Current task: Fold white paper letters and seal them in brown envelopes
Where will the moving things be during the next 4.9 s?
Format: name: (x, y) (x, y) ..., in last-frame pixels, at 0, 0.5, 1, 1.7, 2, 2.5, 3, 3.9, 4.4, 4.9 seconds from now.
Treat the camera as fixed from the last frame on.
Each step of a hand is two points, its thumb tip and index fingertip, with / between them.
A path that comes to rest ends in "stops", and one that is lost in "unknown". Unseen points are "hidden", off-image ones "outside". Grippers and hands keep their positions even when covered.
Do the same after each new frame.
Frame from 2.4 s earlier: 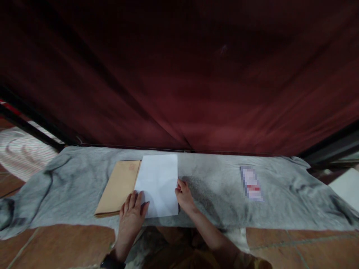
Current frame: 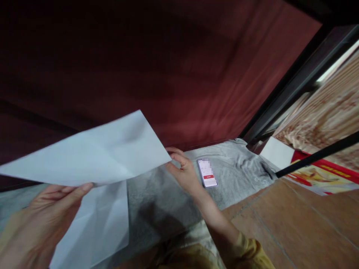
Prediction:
white paper sheet: (98, 155) (153, 191) (157, 202) (159, 201) (159, 200) (154, 200) (153, 201) (159, 208) stops
stack of white paper sheets: (96, 223) (96, 223) (91, 222) (88, 231) (89, 227) (90, 226) (92, 223) (88, 223) (88, 223) (100, 221)
right hand: (165, 163)/(162, 164) (184, 206)/(174, 199) (189, 215)/(175, 206) (190, 215)/(179, 203) (186, 211)/(178, 204) (183, 209)/(173, 203) (183, 210)/(172, 201) (187, 218)/(174, 210) (184, 215)/(172, 209) (181, 216)/(172, 208)

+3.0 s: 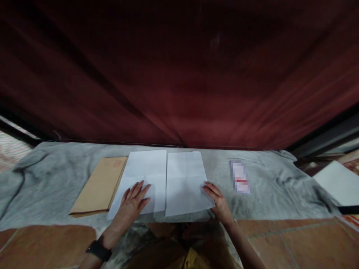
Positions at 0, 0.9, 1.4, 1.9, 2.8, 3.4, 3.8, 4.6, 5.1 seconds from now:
white paper sheet: (186, 182) (191, 190) (191, 187) (190, 189) (190, 186) (192, 181) (191, 172) (191, 187) (191, 174)
left hand: (145, 198)/(148, 187) (160, 213)/(183, 204) (168, 209)/(182, 194) (137, 197)/(130, 187) (167, 178)/(169, 172) (175, 194)/(179, 193) (176, 178)/(174, 182) (174, 194)/(181, 193) (176, 176)/(172, 182)
right hand: (210, 201)/(202, 189) (214, 209)/(203, 197) (212, 205)/(202, 195) (209, 205)/(202, 195) (207, 205)/(202, 193) (206, 194)/(201, 189) (209, 181)/(206, 183) (208, 199)/(200, 193) (206, 180)/(205, 184)

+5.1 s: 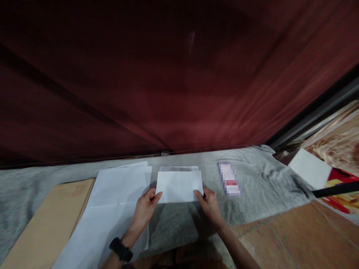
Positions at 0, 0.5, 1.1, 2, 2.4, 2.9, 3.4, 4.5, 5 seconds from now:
left hand: (161, 193)/(157, 201) (160, 188)/(158, 191) (160, 187)/(158, 189) (161, 186)/(158, 189) (161, 185)/(158, 188) (161, 186)/(158, 188) (162, 186)/(159, 188) (177, 195)/(177, 182) (175, 197)/(178, 183)
right hand: (196, 191)/(196, 195) (197, 186)/(198, 188) (199, 185)/(199, 187) (200, 184)/(201, 186) (200, 184)/(201, 187) (198, 187)/(191, 178) (182, 189)/(191, 178) (187, 191)/(194, 178) (175, 188)/(177, 176)

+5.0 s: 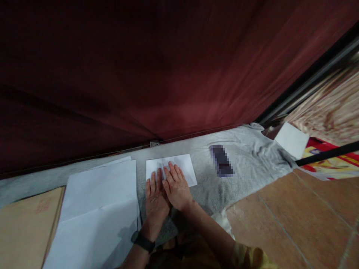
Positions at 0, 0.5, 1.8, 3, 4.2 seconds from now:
white paper sheet: (170, 171) (169, 172) (169, 173) (176, 188) (176, 193)
left hand: (167, 190)/(168, 175) (164, 188)/(161, 173) (152, 185)/(144, 176) (161, 201)/(159, 187) (162, 224)/(173, 211)
right hand: (166, 182)/(166, 168) (175, 176)/(176, 164) (169, 181)/(171, 167) unknown

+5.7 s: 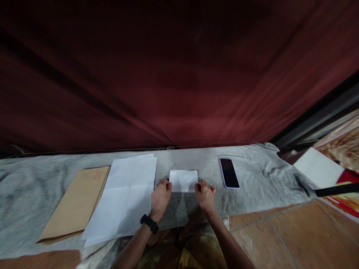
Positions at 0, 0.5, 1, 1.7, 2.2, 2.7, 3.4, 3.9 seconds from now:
left hand: (169, 184)/(168, 186) (169, 183)/(169, 185) (169, 182)/(169, 184) (170, 182)/(168, 184) (182, 190)/(182, 179) (180, 194)/(183, 180) (175, 192)/(171, 180) (185, 198)/(185, 183)
right hand: (199, 185)/(197, 188) (198, 184)/(197, 187) (198, 183)/(197, 186) (198, 183)/(197, 185) (198, 183)/(198, 185) (175, 187)/(174, 176) (189, 188)/(193, 176) (194, 188)/(197, 176)

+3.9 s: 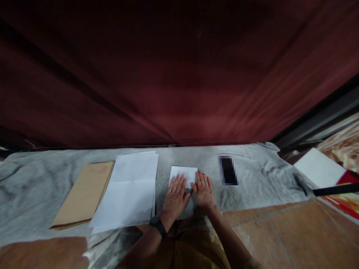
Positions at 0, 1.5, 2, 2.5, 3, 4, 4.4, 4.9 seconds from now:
white paper sheet: (183, 176) (183, 177) (183, 177) (185, 174) (185, 177) (184, 176) (184, 173) (181, 185)
left hand: (185, 193)/(185, 180) (182, 203)/(178, 185) (179, 197)/(176, 184) (180, 182)/(182, 171) (178, 183)/(175, 172) (176, 188)/(184, 180) (177, 176)/(178, 179) (175, 176)/(173, 177)
right hand: (194, 185)/(197, 174) (194, 184)/(195, 173) (188, 182)/(187, 171) (185, 182)/(184, 172) (192, 183)/(197, 172) (197, 177)/(196, 175) (201, 174)/(200, 171) (189, 185)/(189, 187)

